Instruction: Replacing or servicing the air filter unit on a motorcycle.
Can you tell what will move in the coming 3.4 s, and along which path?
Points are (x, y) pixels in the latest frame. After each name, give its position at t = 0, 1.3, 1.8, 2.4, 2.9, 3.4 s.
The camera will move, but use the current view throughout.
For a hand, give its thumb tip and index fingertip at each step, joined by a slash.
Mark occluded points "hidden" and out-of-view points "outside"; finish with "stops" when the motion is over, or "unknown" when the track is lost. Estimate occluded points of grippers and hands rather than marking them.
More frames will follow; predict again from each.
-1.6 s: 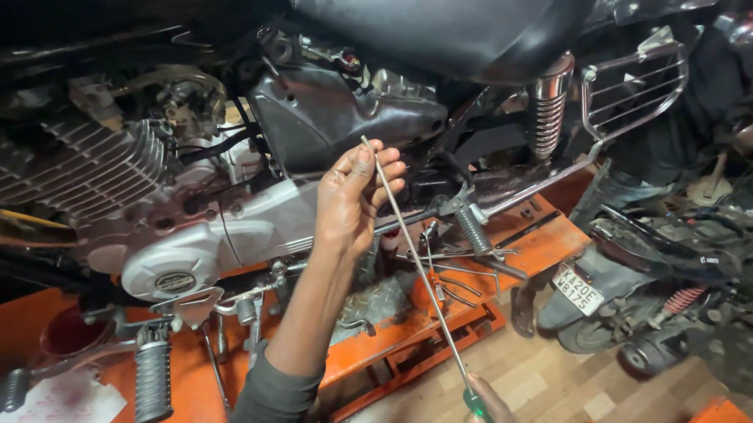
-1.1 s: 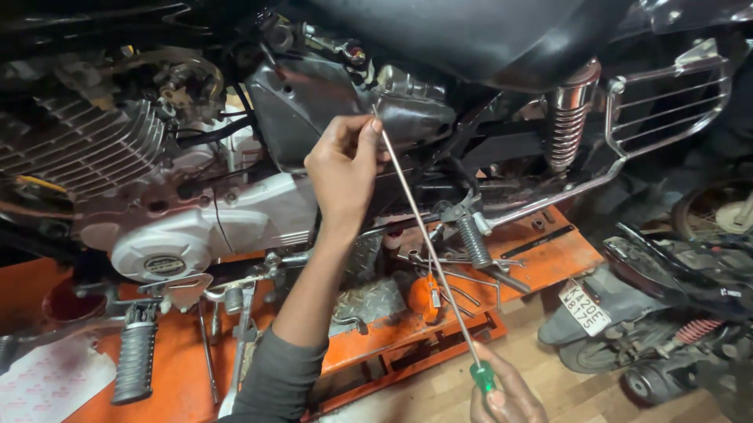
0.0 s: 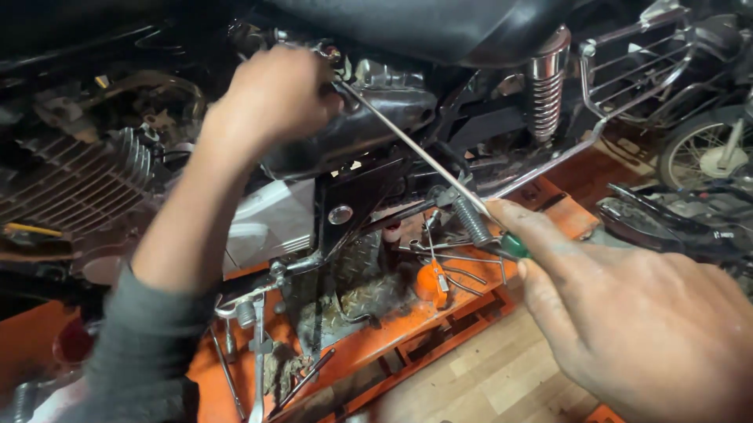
long green-handled screwdriver: (453, 184) (452, 201) (453, 210) (456, 196) (450, 203) (444, 220)
left hand: (331, 108)/(323, 100) (407, 143)/(435, 134) (395, 138)/(420, 127) (385, 129)/(399, 120) (380, 125)/(395, 117) (376, 131)/(391, 125)
right hand: (531, 277)/(509, 199) (519, 292)/(536, 284) (546, 276)/(531, 298) (571, 290)/(565, 282) (550, 323)/(569, 292) (524, 353)/(531, 308)

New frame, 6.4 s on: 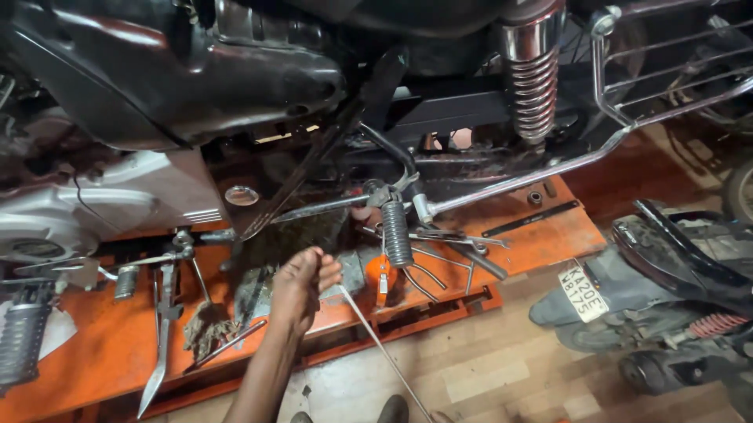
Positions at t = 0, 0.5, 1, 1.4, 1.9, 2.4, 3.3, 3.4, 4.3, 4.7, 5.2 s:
long green-handled screwdriver: (394, 367) (429, 305) (419, 303) (407, 278) (401, 267) (387, 263) (387, 262) (389, 262) (381, 264) (411, 249) (404, 254)
small metal screw: hidden hidden (352, 139) (337, 99) (336, 84) (339, 82) (353, 109) (353, 108) hidden hidden hidden
left hand: (312, 251)/(324, 252) (350, 152)/(366, 160) (347, 134)/(361, 139) (343, 119)/(345, 101) (347, 119)/(347, 101) (349, 117)/(351, 107) (353, 115)/(359, 117) (353, 116)/(359, 117) (348, 108)/(353, 118) (352, 107)/(366, 116) (382, 136)/(410, 135)

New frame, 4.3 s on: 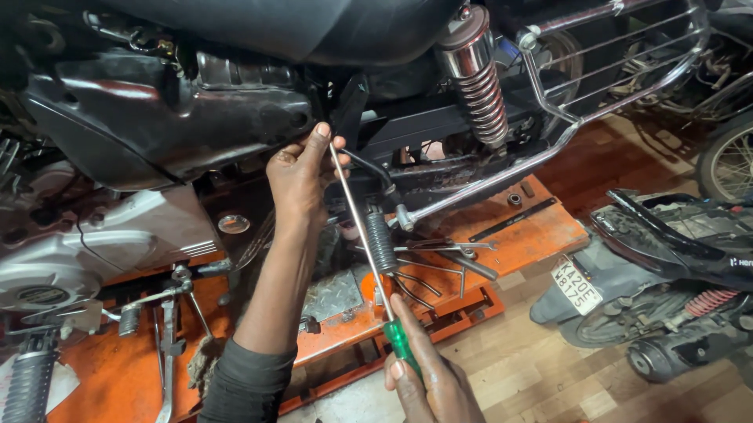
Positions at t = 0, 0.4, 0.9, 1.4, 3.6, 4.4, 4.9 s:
long green-handled screwdriver: (372, 261) (396, 242) (389, 245) (392, 253) (404, 255) (444, 244) (446, 234)
left hand: (323, 127)/(329, 135) (326, 125)/(341, 132) (355, 145)/(380, 142) (346, 147)/(366, 139) (326, 135)/(349, 124) (318, 126)/(339, 114) (305, 175)/(333, 160)
right hand: (399, 358)/(402, 299) (438, 347)/(408, 289) (400, 335)/(406, 272) (434, 321)/(407, 333) (444, 354)/(474, 313) (539, 339)/(528, 331) (490, 357)/(489, 343)

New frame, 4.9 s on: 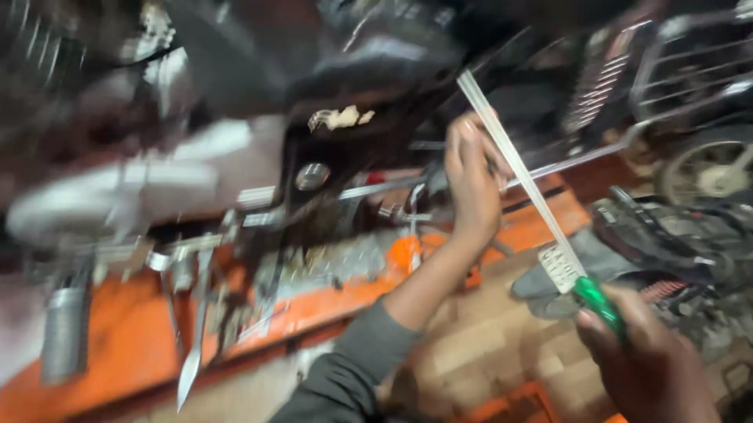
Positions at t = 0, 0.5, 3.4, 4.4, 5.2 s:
long green-handled screwdriver: (544, 211) (411, 342) (441, 304) (433, 298) (429, 286)
dirty beige rag: (232, 320) (244, 307) (486, 395) outside outside
small metal screw: hidden hidden (369, 169) (372, 144) (366, 124)
left hand: (466, 126)/(493, 117) (255, 307)/(255, 315) (372, 174)/(377, 172) (373, 148)/(370, 150) (382, 135)/(359, 119)
right hand: (580, 328)/(569, 316) (473, 422)/(466, 411) (471, 383)/(474, 359) (465, 407)/(472, 373) (460, 397)/(470, 352)

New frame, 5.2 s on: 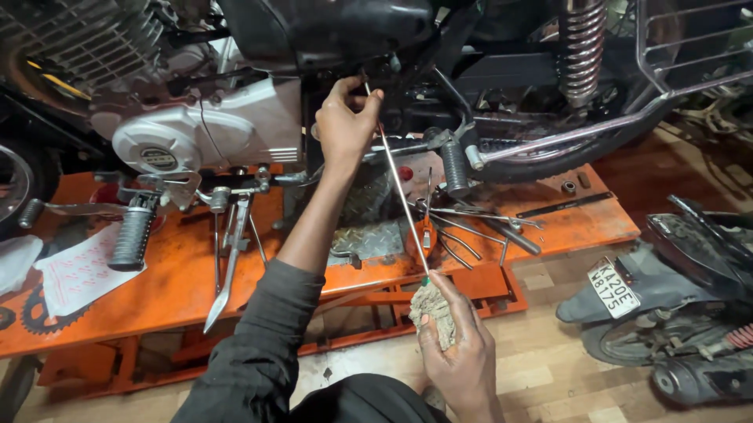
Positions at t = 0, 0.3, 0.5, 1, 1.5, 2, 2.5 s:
long green-handled screwdriver: (408, 217) (394, 208) (352, 195) (228, 114) (235, 58) (76, 0) (220, 52)
dirty beige rag: (433, 315) (424, 319) (400, 308) (212, 231) (165, 168) (56, 41) (247, 150)
small metal screw: (365, 80) (344, 57) (277, 34) outside outside hidden hidden
left hand: (377, 89)/(360, 78) (337, 63)/(345, 67) (273, 42)/(281, 46) outside outside outside (192, 17)/(214, 40)
right hand: (426, 317)/(437, 273) (418, 324)/(419, 282) (395, 310)/(386, 274) (221, 235)/(210, 179) (168, 183)/(171, 92) (98, 136)/(61, 39) (226, 132)/(274, 119)

